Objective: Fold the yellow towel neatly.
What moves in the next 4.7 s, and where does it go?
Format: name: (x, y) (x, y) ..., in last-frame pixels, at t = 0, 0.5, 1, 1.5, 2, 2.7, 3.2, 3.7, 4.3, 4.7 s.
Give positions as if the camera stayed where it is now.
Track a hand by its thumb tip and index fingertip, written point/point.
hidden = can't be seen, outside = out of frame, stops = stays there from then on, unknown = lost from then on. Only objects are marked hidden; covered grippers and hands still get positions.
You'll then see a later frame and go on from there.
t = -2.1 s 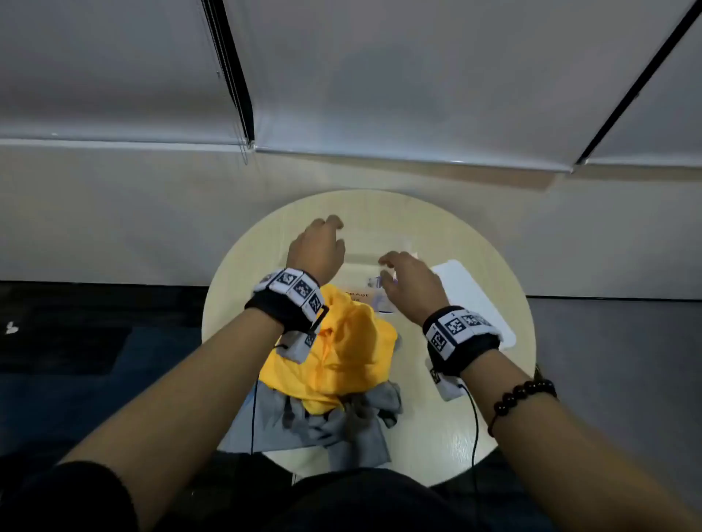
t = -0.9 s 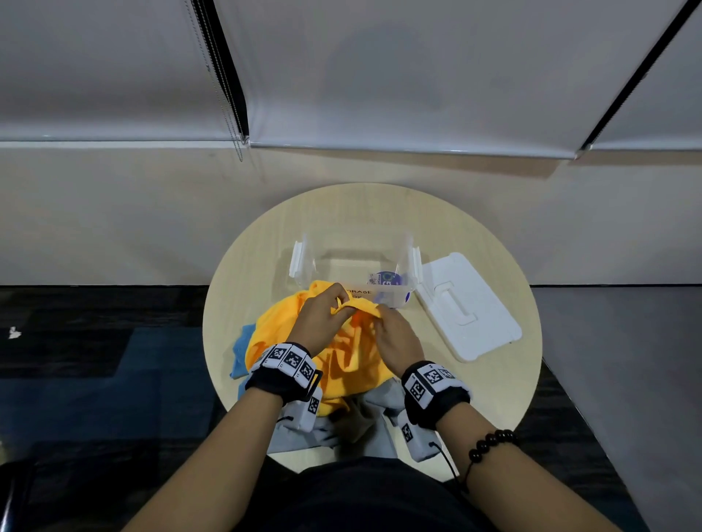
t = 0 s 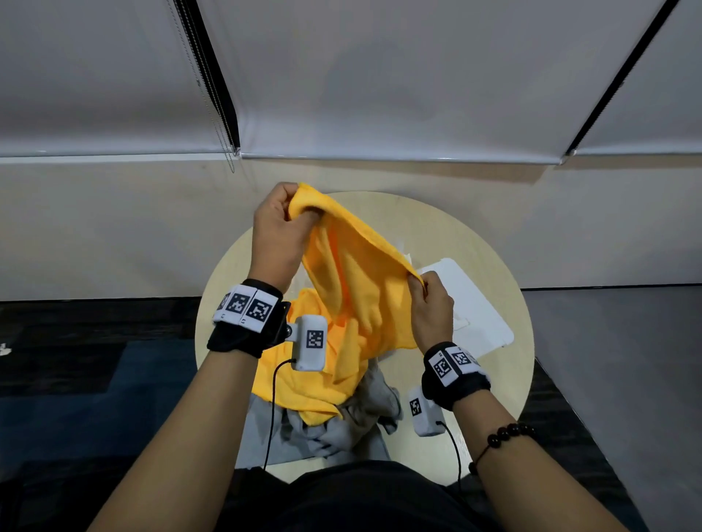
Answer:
yellow towel: (353, 280) (339, 289) (333, 335) (337, 323) (339, 320) (337, 276) (349, 241) (358, 291) (341, 260) (334, 274)
left hand: (315, 209)/(315, 198) (308, 203)/(306, 208) (355, 297)/(365, 293) (355, 312)/(382, 297) (368, 315)/(378, 294) (307, 195)/(319, 188) (261, 171)/(271, 165) (347, 218)/(357, 206) (324, 141)/(315, 155) (314, 153)/(307, 164)
right hand: (413, 278)/(416, 295) (389, 309)/(394, 317) (379, 312)/(366, 311) (386, 306)/(368, 309) (385, 301)/(367, 304) (386, 250)/(382, 248) (401, 208)/(391, 207) (363, 246)/(353, 259) (373, 311)/(373, 322) (383, 353)/(377, 348)

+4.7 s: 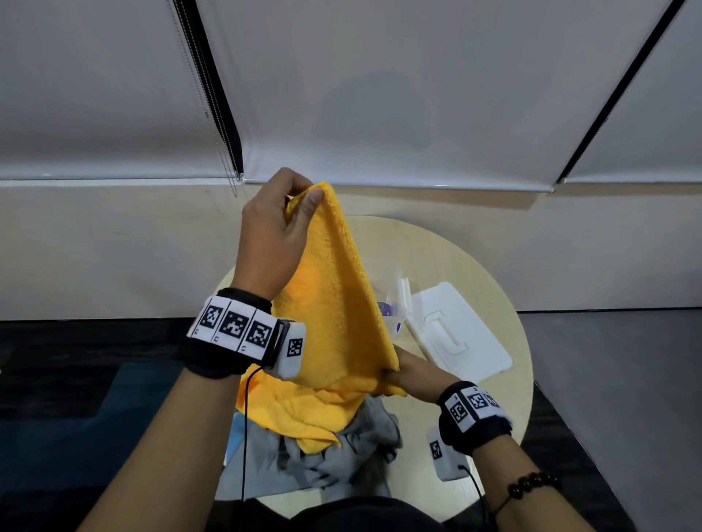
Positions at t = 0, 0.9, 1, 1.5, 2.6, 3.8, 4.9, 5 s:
yellow towel: (335, 302) (350, 354) (352, 354) (348, 351) (361, 336) (337, 297) (402, 334) (414, 352)
left hand: (318, 188)/(310, 197) (374, 328)/(374, 324) (374, 331)/(376, 326) (348, 306)/(357, 298) (324, 279)/(327, 260) (327, 244)/(327, 244) (348, 289)/(348, 294) (364, 303)/(361, 309)
right hand: (381, 379)/(376, 373) (386, 344)/(362, 324) (387, 343)/(363, 326) (384, 341)/(361, 321) (376, 290)/(374, 288) (375, 328)/(377, 289) (453, 316)/(450, 315) (466, 330)/(459, 325)

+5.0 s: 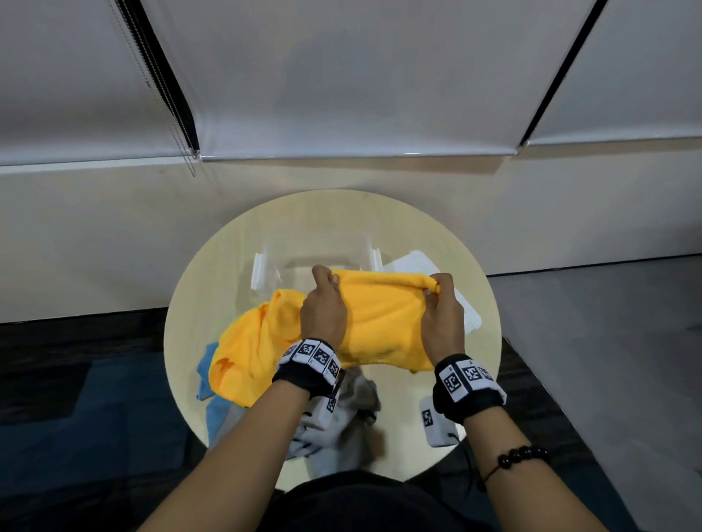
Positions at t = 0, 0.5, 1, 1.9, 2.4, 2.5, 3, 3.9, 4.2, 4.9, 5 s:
yellow towel: (382, 318) (413, 380) (418, 374) (424, 397) stops
yellow towel: (258, 346) (258, 346) (258, 346) (258, 346) (258, 346) (258, 346) (258, 346) (295, 360) (182, 361) (257, 282) (273, 294)
left hand: (332, 275)/(330, 282) (366, 343)/(352, 348) (375, 374)/(368, 344) (380, 395)/(372, 403) (378, 422)/(364, 408) (381, 424)/(365, 406) (388, 422)/(372, 397) (283, 299)/(283, 298) (293, 245)/(293, 248) (197, 137)/(210, 160) (210, 157)/(218, 184)
right hand: (434, 293)/(427, 289) (442, 353)/(449, 352) (449, 376)/(452, 382) (455, 409)/(464, 407) (451, 431)/(460, 426) (455, 423)/(463, 403) (433, 428)/(422, 410) (340, 335)/(337, 321) (309, 272)/(310, 256) (392, 262)/(385, 264) (399, 265)/(392, 268)

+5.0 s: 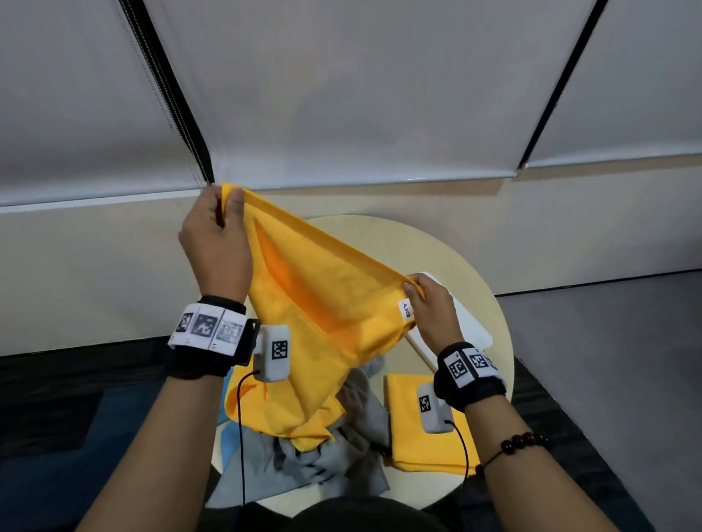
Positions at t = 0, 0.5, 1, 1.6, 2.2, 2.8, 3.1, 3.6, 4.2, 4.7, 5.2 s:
yellow towel: (313, 302) (349, 351) (352, 344) (352, 346) (350, 330) (344, 270) (348, 231) (346, 322) (340, 331) (312, 301) (320, 289)
left hand: (234, 191)/(240, 214) (369, 301)/(368, 303) (372, 311)/(375, 306) (366, 307)/(372, 300) (348, 291)/(359, 281) (277, 213)/(289, 207) (265, 189)/(275, 184) (288, 244)/(286, 225) (328, 245)/(330, 245) (263, 187)/(266, 185) (290, 195)/(295, 196)
right hand: (407, 285)/(401, 288) (384, 307)/(371, 314) (384, 313)/(366, 314) (373, 309)/(363, 304) (382, 298)/(377, 302) (407, 225)/(410, 224) (426, 181)/(429, 182) (379, 241)/(373, 249) (350, 299)/(348, 301) (390, 337)/(384, 341) (398, 320)/(383, 326)

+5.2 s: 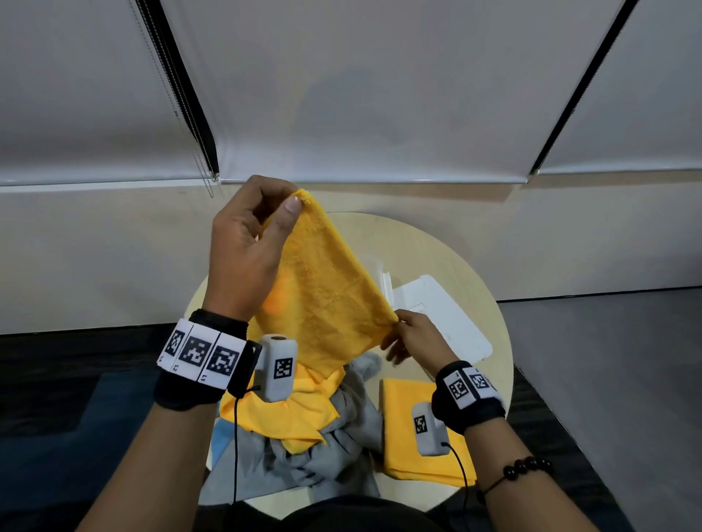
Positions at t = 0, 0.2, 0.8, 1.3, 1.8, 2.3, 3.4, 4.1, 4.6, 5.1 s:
yellow towel: (320, 291) (324, 288) (361, 310) (362, 319) (365, 318) (335, 278) (329, 281) (364, 319) (409, 380) (433, 415)
left hand: (293, 196)/(298, 197) (310, 207)/(318, 218) (357, 266)/(357, 268) (354, 262)/(359, 263) (350, 259)/(349, 264) (264, 232)/(269, 236) (292, 221)/(290, 228) (302, 263)/(302, 272) (371, 341)/(363, 344) (397, 379)/(381, 376)
right hand: (399, 326)/(382, 331) (398, 302)/(377, 323) (368, 286)/(362, 278) (377, 295)/(352, 287) (375, 295)/(353, 289) (387, 273)/(388, 276) (377, 311)/(374, 319) (423, 282)/(415, 292) (454, 351)/(451, 362) (470, 397)/(469, 406)

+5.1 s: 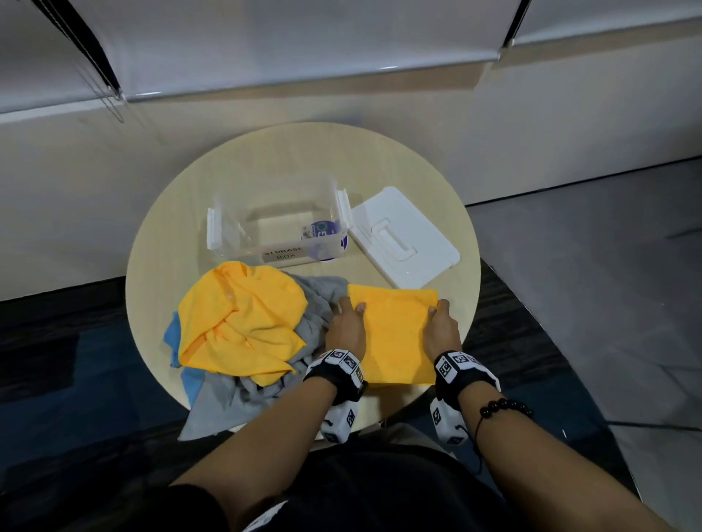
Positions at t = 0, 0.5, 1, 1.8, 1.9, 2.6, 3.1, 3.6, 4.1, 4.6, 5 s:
yellow towel: (240, 320) (240, 320) (240, 320) (240, 320) (240, 320) (241, 324) (220, 320) (225, 306) (235, 322) (231, 325) (228, 324)
left hand: (360, 301)/(345, 299) (367, 312)/(354, 319) (366, 318)/(351, 309) (373, 349)/(366, 311) (356, 324)/(351, 301) (200, 317)/(199, 314) (151, 249)/(147, 250) (146, 226)/(144, 224) (258, 274)/(260, 280) (263, 285)/(270, 279) (273, 282)/(273, 273)
right hand: (435, 307)/(434, 315) (432, 322)/(437, 316) (431, 314)/(436, 301) (399, 328)/(396, 309) (389, 318)/(387, 305) (278, 329)/(274, 325) (269, 314)/(275, 314) (295, 288)/(307, 302) (281, 283)/(268, 280) (290, 281)/(267, 275) (285, 274)/(260, 267)

